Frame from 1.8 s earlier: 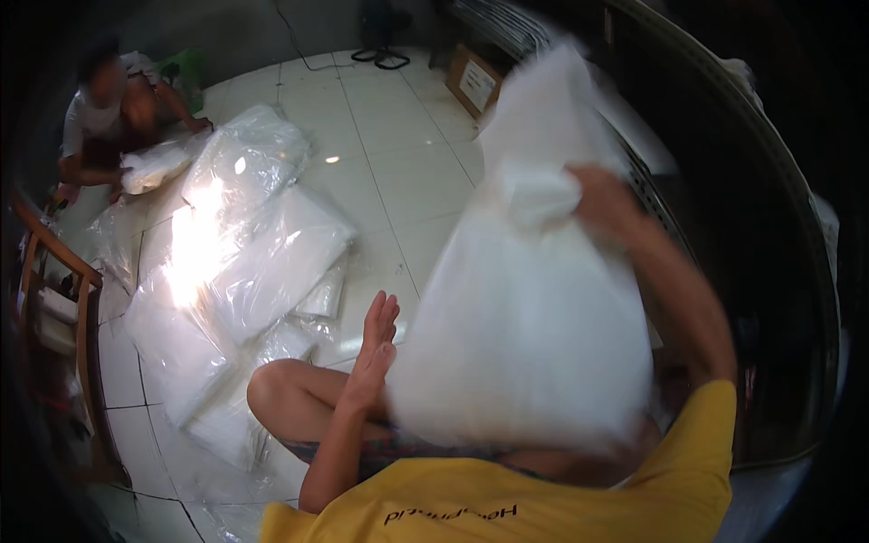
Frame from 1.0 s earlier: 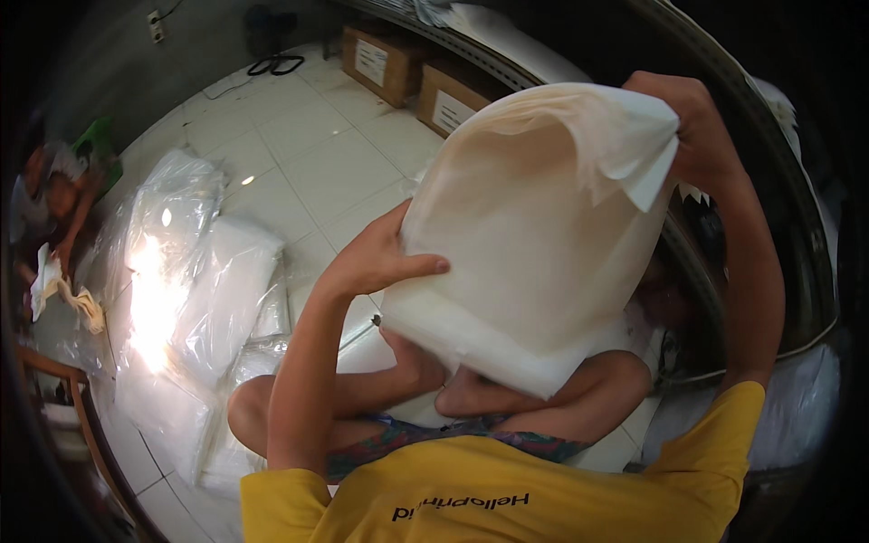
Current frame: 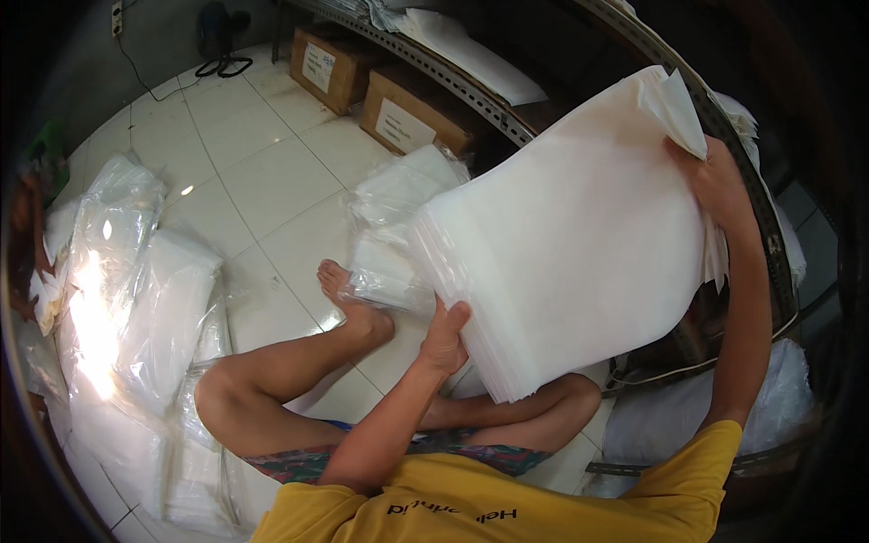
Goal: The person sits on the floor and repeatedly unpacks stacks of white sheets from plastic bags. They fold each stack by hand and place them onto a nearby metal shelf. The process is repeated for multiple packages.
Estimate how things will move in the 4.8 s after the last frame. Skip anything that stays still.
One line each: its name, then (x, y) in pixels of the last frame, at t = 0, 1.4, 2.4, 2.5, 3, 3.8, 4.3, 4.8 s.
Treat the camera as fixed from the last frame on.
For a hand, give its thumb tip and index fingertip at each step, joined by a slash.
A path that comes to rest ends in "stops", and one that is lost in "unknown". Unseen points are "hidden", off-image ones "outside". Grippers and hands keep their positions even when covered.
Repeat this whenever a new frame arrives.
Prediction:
thick stack of white sheets: (570, 244) (431, 242) (373, 283) (395, 277) (437, 282) (495, 266) (554, 316) (612, 266)
left hand: (459, 297)/(469, 272) (427, 234)/(390, 202) (337, 325)/(280, 240) (352, 313)/(296, 233) (347, 325)/(317, 246) (437, 321)/(458, 220) (562, 272)/(562, 240) (615, 232)/(618, 197)
right hand: (667, 139)/(664, 147) (588, 262)/(561, 248) (453, 307)/(422, 307) (469, 309)/(441, 305) (501, 323)/(482, 311) (594, 323)/(635, 282) (571, 271)/(583, 226) (605, 334)/(624, 328)

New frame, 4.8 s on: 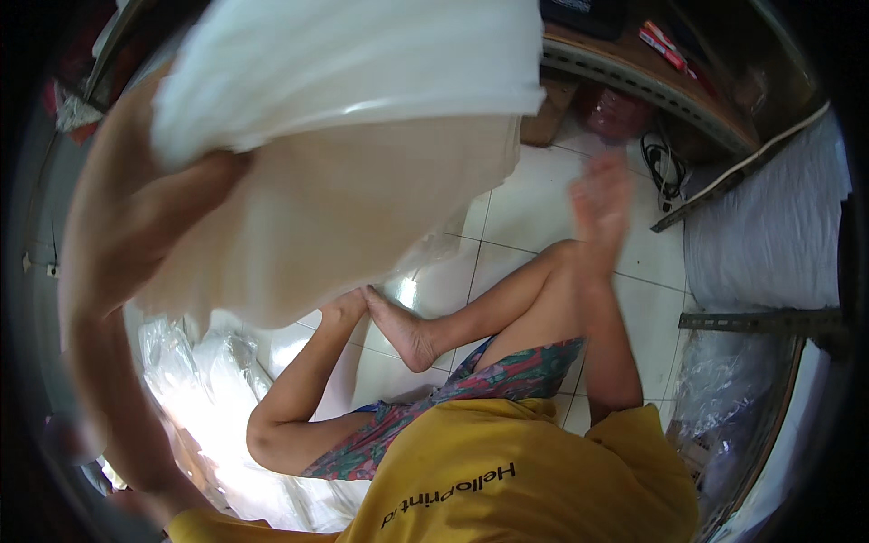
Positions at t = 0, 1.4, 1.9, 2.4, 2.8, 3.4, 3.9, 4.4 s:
thick stack of white sheets: (353, 156) (491, 151) (545, 222) (557, 231) (561, 219) (543, 258) (550, 243) (537, 224)
left hand: (244, 157)/(254, 85) (398, 206)/(380, 160) (482, 258)/(466, 229) (487, 266)/(475, 238) (475, 233)/(473, 215) (491, 263)/(475, 243) (490, 256)/(475, 233) (483, 261)/(469, 232)
right hand: (557, 188)/(594, 156) (597, 162)/(599, 147) (606, 263)/(621, 250) (602, 248)/(610, 236) (640, 241)/(645, 234) (600, 276)/(603, 272) (603, 272)/(606, 269) (588, 284)/(599, 274)

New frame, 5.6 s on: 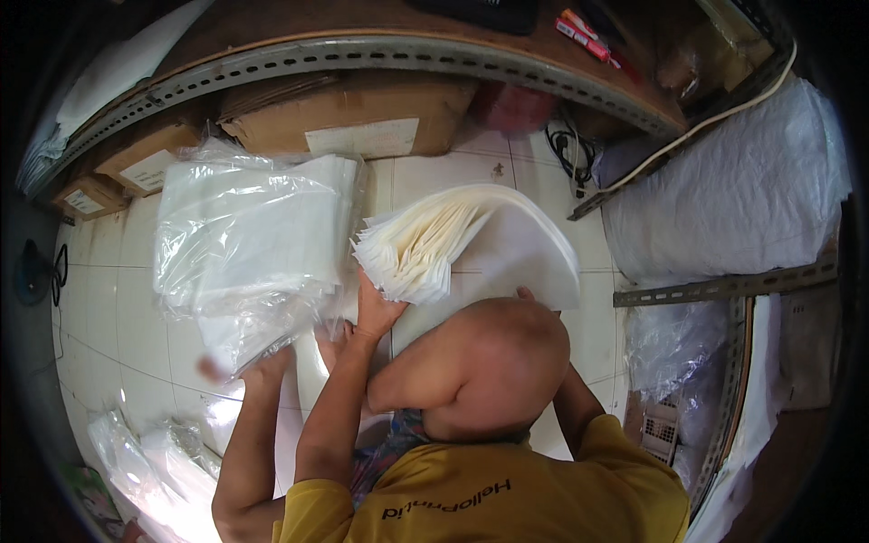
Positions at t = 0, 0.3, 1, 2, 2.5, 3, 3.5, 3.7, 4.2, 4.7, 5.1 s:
thick stack of white sheets: (468, 231) (462, 208) (137, 63) (148, 57) (149, 62) (151, 55) stops
folded stack of white sheets: (255, 231) (255, 231) (255, 231) (255, 231) (255, 231) (255, 231) (255, 231) (257, 221) (270, 302) (257, 316) (239, 327)
clear plastic bag: (255, 236) (255, 236) (255, 236) (255, 236) (255, 236) (255, 236) (255, 236) (259, 228) (279, 308) (265, 322) (247, 331)
left hand: (414, 287)/(382, 254) (405, 262)/(380, 237) (68, 108)/(73, 115) (106, 69)/(96, 73) (110, 62)/(101, 62) (114, 59)/(105, 50) (176, 269)/(153, 265) (190, 273)/(185, 278) (206, 403)/(221, 399) (234, 362)/(217, 358) (315, 300)/(317, 315)
right hand: (521, 286)/(527, 273) (551, 255)/(559, 250) outside (208, 11)/(219, 9) (201, 16)/(215, 13) (210, 2)/outside (219, 182)/(212, 143) (332, 222)/(360, 189) (378, 215)/(381, 207) (336, 277)/(336, 280) (327, 321)/(332, 326)

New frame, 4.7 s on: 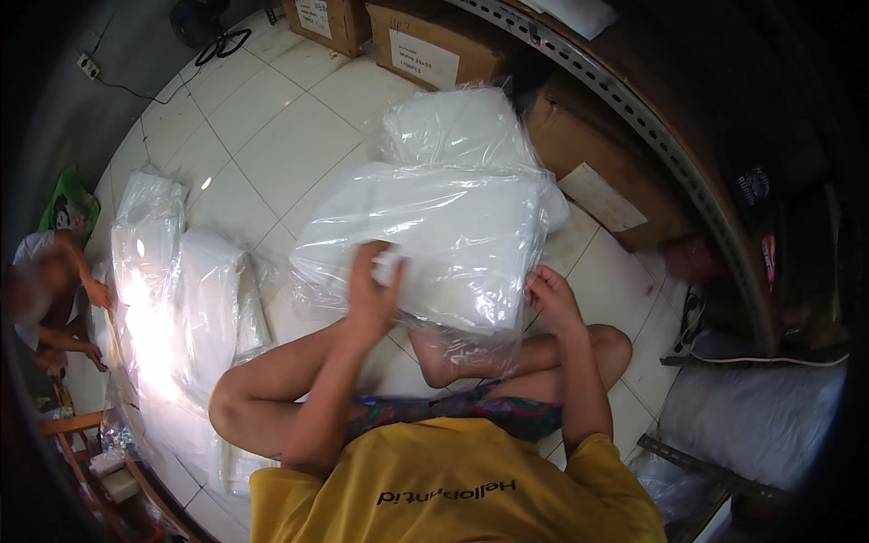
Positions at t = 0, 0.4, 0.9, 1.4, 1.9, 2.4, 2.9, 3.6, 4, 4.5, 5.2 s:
folded stack of white sheets: (428, 244) (418, 241) (409, 240) (453, 246) (409, 242) (396, 240) (352, 214) (346, 232) (330, 222) stops
clear plastic bag: (428, 254) (419, 250) (408, 250) (448, 250) (395, 244) (377, 248) (177, 256) (312, 541) (261, 523) (184, 460) (184, 460)
single translucent white sheet: hidden hidden hidden hidden hidden hidden hidden hidden hidden (329, 320) (327, 343)
left hand: (404, 266)/(387, 250) (516, 280)/(499, 290) (489, 273)/(483, 292) (405, 183)/(407, 208) (288, 214)/(283, 215) (272, 245)/(279, 245) (102, 244)/(112, 255) (246, 532)/(251, 530) outside (222, 529)/(206, 526) (366, 315)/(354, 294)
right hand: (527, 275)/(523, 277) (500, 300)/(499, 306) (497, 289)/(499, 302) (524, 271)/(531, 274) (440, 277)/(488, 249) (440, 270)/(478, 233) (430, 187)/(437, 149) (411, 187)/(412, 141) (386, 194)/(397, 183) (383, 200)/(385, 171) (382, 208)/(391, 162)

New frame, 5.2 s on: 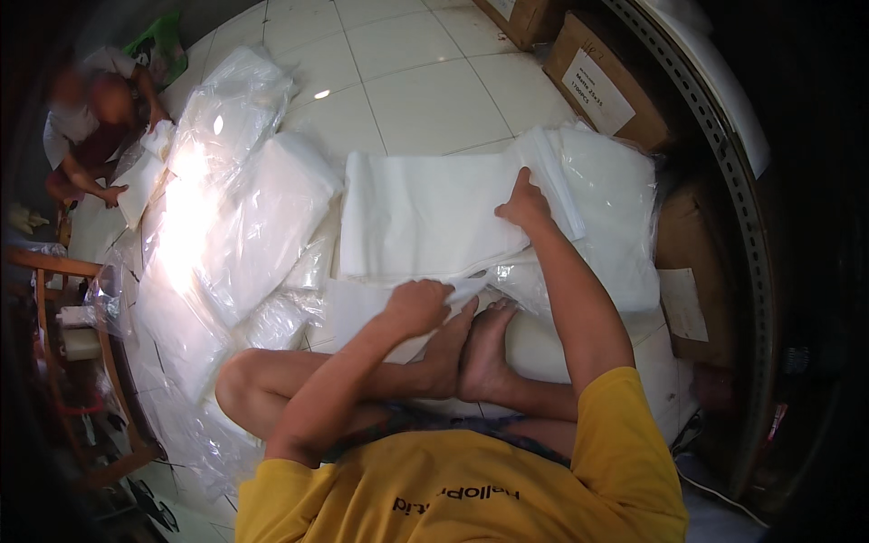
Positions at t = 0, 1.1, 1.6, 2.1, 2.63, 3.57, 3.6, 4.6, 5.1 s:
single translucent white sheet: (380, 312) (399, 224) (399, 263) (433, 225) (422, 238) (442, 228) (443, 227) (440, 220) (433, 223)
left hand: (448, 311)/(442, 282) (491, 199)/(472, 183) (466, 210)/(464, 190) (495, 199)/(498, 173) (512, 220)/(499, 195) (468, 173)/(477, 150) (469, 175)/(482, 148) (495, 193)/(493, 198) (508, 233)/(490, 210)
right hand: (501, 212)/(528, 171) (508, 210)/(524, 179) (506, 211)/(525, 180) (507, 208)/(517, 186) (495, 186)/(496, 198) (491, 212)/(498, 204) (491, 211)/(499, 203) (492, 205)/(492, 206) (488, 203)/(499, 203)

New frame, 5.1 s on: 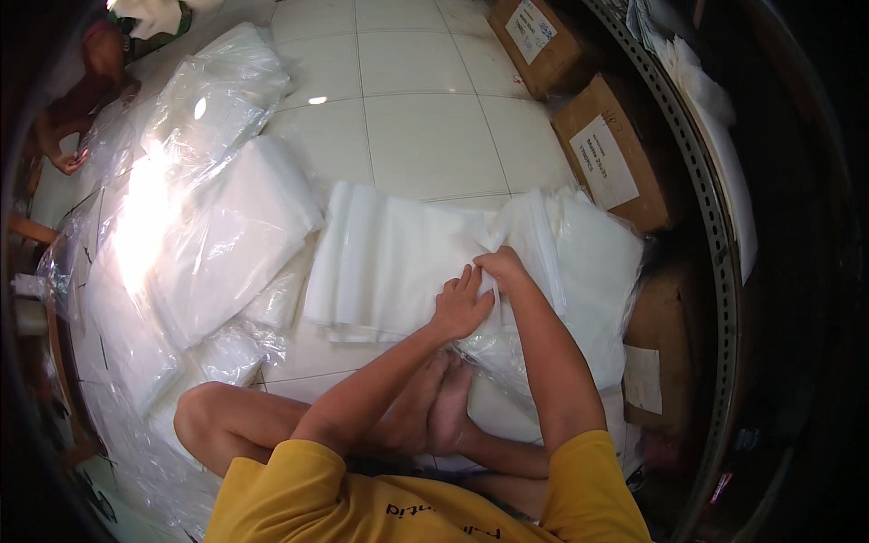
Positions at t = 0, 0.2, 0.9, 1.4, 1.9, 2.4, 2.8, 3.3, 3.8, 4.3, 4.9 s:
single translucent white sheet: (407, 265) (411, 264) (607, 281) (696, 374) (546, 425) (703, 350) (722, 381) (674, 446) (649, 477) (596, 479) (550, 470)
thin stack of white sheets: hidden hidden (668, 288) (664, 394) (542, 438) (692, 363) (710, 402) (649, 468) (633, 482) (583, 481) (545, 468)
left hand: (489, 296)/(473, 266) (488, 300)/(475, 268) (507, 307)/(482, 268) (452, 358)/(480, 352) (395, 326)/(430, 309) (462, 335)/(487, 317) (583, 391)/(616, 378) (540, 373)/(577, 384) (575, 407)/(570, 403) (580, 443)/(584, 410) (561, 442)/(561, 397)
right hand: (471, 258)/(481, 257) (478, 258)/(482, 253) (758, 339)/(776, 308) (761, 365)/(771, 350) (597, 414)/(601, 397) (788, 364)/(801, 342) unknown

